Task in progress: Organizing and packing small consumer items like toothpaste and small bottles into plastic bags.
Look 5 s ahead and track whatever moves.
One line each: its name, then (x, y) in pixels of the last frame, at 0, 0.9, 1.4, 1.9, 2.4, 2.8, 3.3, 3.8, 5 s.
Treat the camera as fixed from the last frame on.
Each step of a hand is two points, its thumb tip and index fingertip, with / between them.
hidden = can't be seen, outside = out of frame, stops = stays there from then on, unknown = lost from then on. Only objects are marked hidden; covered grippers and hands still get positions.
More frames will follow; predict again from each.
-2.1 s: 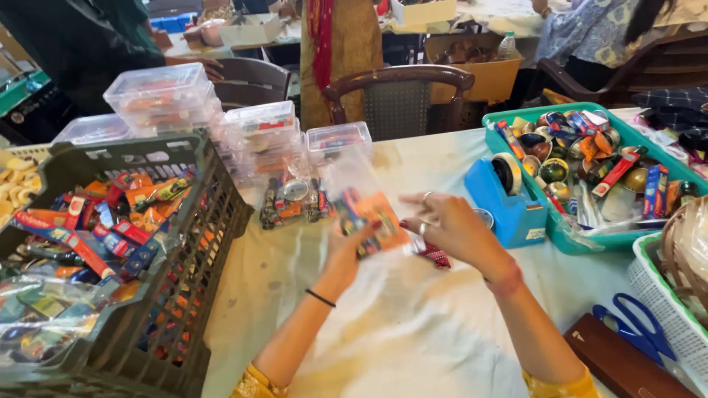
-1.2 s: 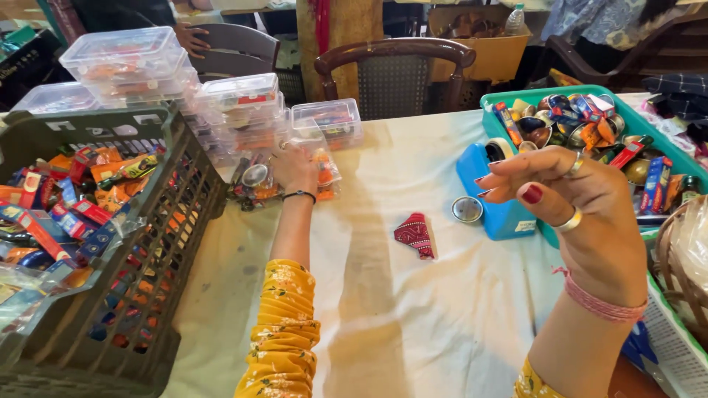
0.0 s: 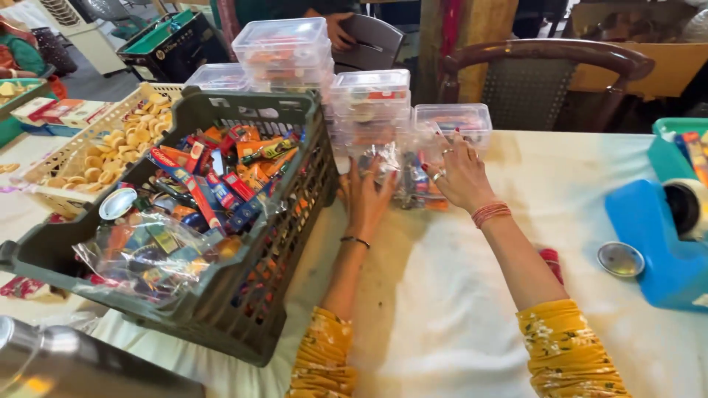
left hand: (393, 178)/(377, 158) (403, 187)/(385, 158) (494, 305)/(483, 294) (489, 299)/(474, 298) (488, 298)/(473, 298) (488, 299)/(475, 298) (489, 297)/(476, 295) (489, 293)/(474, 290) (489, 303)/(474, 301)
right hand: (427, 170)/(440, 134) (455, 148)/(458, 141) outside (684, 236)/(700, 204) (696, 240)/outside outside outside outside (647, 153)/(660, 141)

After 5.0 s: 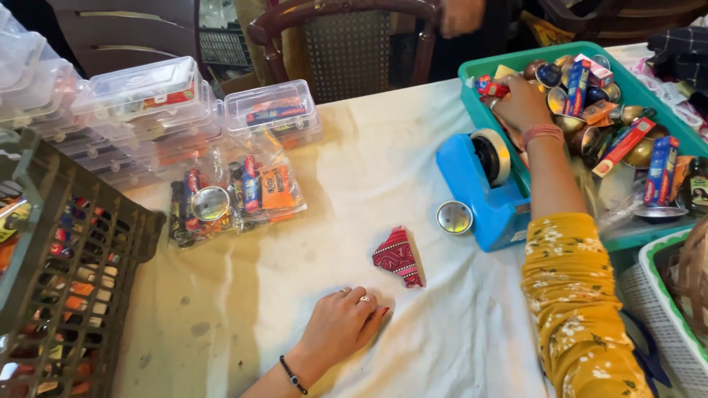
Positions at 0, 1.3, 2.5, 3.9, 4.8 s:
small red and blue toothpaste box: (494, 88) (532, 126) (511, 114) (334, 381) (326, 396)
left hand: (384, 310)/(370, 311) (382, 317)/(365, 322) (378, 311)/(365, 312) (303, 292)/(329, 275) (317, 324)/(323, 296)
right hand: (491, 100)/(499, 84) (519, 132)/(524, 123) (510, 125)/(508, 103) (368, 315)/(364, 265) (370, 308)/(361, 305)

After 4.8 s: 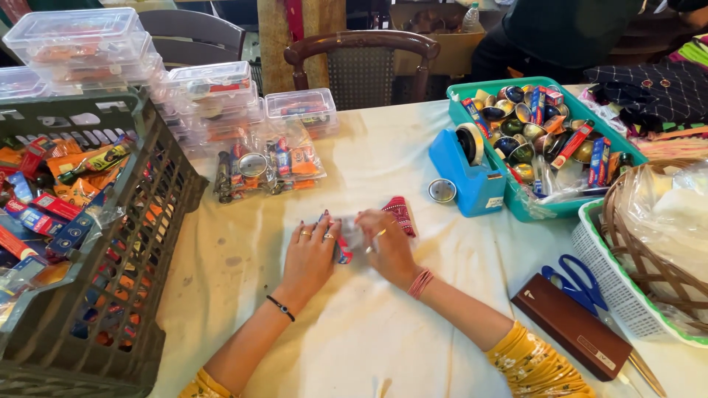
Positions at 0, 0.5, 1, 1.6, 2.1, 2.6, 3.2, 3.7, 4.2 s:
orange sachet: hidden (365, 222) (363, 246) stops
small dark green bottle: hidden hidden hidden hidden hidden hidden (440, 99) (383, 187) (357, 210)
left hand: (328, 248)/(335, 223) (316, 261)/(314, 224) (325, 265)/(318, 228) (356, 292)/(346, 255) (436, 370)/(435, 316) (327, 341)/(333, 312) (387, 366)/(398, 341) unknown
right hand: (370, 224)/(365, 215) (347, 257)/(346, 243) (423, 162)/(443, 141) (518, 155)/(538, 149) (514, 162)/(536, 145) (520, 156)/(546, 148) (394, 157)/(426, 118) (365, 228)/(377, 196) (368, 217)/(360, 213)

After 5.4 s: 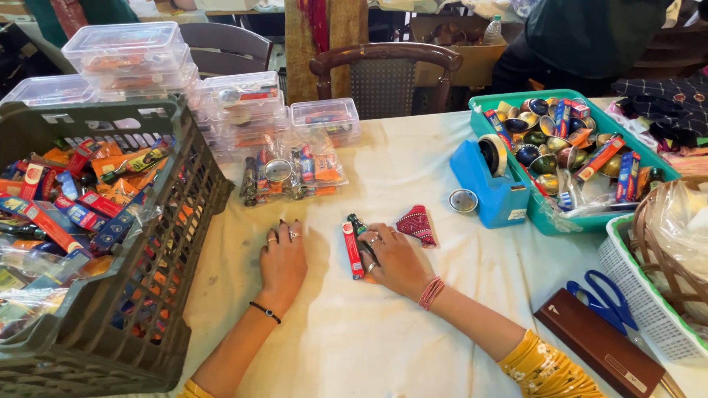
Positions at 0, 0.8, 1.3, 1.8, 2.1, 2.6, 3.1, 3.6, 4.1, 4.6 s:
small red and blue toothpaste box: (353, 250) (344, 237) (339, 234) (329, 237) (323, 237) (320, 252) stops
orange sachet: (385, 247) (385, 247) (385, 247) (385, 247) (385, 247) (406, 242) (376, 237) (370, 244) (363, 249) hidden
small dark green bottle: (362, 239) (357, 238) (357, 238) (348, 236) (344, 233) (337, 235) stops
red patterned cloth scrap: (417, 224) (417, 224) (417, 224) (401, 219) (414, 223) (442, 221) (420, 216) (383, 233) (375, 227) (373, 233)
left hand: (295, 244)/(293, 224) (373, 285)/(366, 243) (371, 283)/(377, 256) (369, 278)/(356, 247) (367, 271)/(345, 244) (378, 265)/(385, 229) (365, 239)/(371, 233) (345, 227)/(380, 225) (339, 226)/(377, 225) (338, 228)/(371, 233)
right hand: (365, 256)/(363, 239) (515, 160)/(518, 136) (438, 203)/(443, 189) (404, 228)/(409, 212) (421, 226)/(419, 215) (455, 213)/(447, 202) (412, 221)/(408, 208) (378, 248)/(369, 224) (385, 249)/(376, 221) (370, 268)/(361, 248)

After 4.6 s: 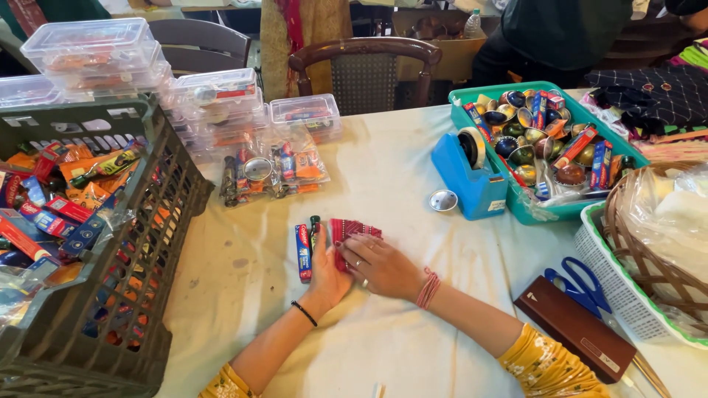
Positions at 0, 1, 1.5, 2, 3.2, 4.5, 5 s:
red patterned cloth scrap: (352, 234) (355, 216) (353, 224) (357, 220) (348, 236) (357, 232) (345, 225)
left hand: (320, 229)/(354, 232) (343, 236)/(366, 224) (316, 227)/(355, 226) (313, 228)/(352, 220) (312, 227)/(349, 223) (312, 228)/(351, 233) (310, 225)/(349, 223)
right hand: (354, 268)/(344, 248) (365, 238)/(363, 215) (367, 247)/(355, 225) (376, 244)/(364, 219) (350, 273)/(346, 245) (361, 270)/(349, 257) (353, 267)/(344, 253)

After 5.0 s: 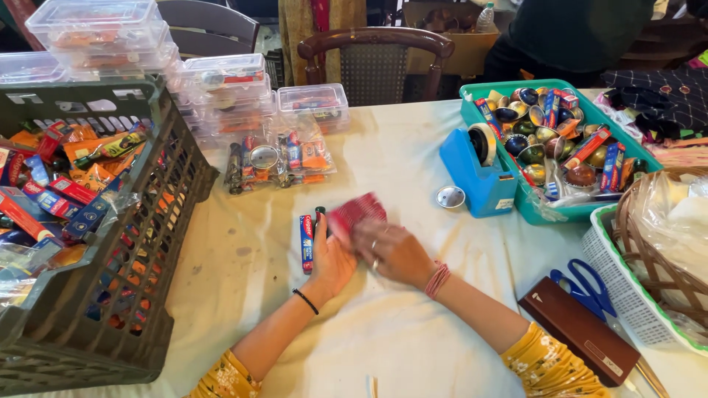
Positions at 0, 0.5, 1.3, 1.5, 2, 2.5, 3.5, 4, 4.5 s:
orange sachet: hidden (356, 245) (361, 240) (370, 249) (380, 243) (363, 230) (360, 234) (356, 234) (366, 227)
red patterned cloth scrap: (356, 217) (373, 220) (385, 228) (388, 227) (394, 221) (394, 233) (392, 239) (388, 240) (414, 220)
left hand: (319, 215)/(359, 214) (332, 218)/(364, 217) (364, 235)/(355, 215) (374, 246)/(372, 222) (381, 247)/(372, 227) (363, 236)/(351, 228) (367, 236)/(360, 228) (364, 235)/(358, 226) (367, 234)/(364, 221)
right hand: (362, 258)/(353, 244) (378, 230)/(374, 214) (388, 217)/(388, 206) (387, 217)/(387, 209) (398, 208)/(396, 205) (390, 221)/(387, 213) (388, 218)/(385, 218) (383, 220)/(384, 227) (424, 207)/(420, 202)

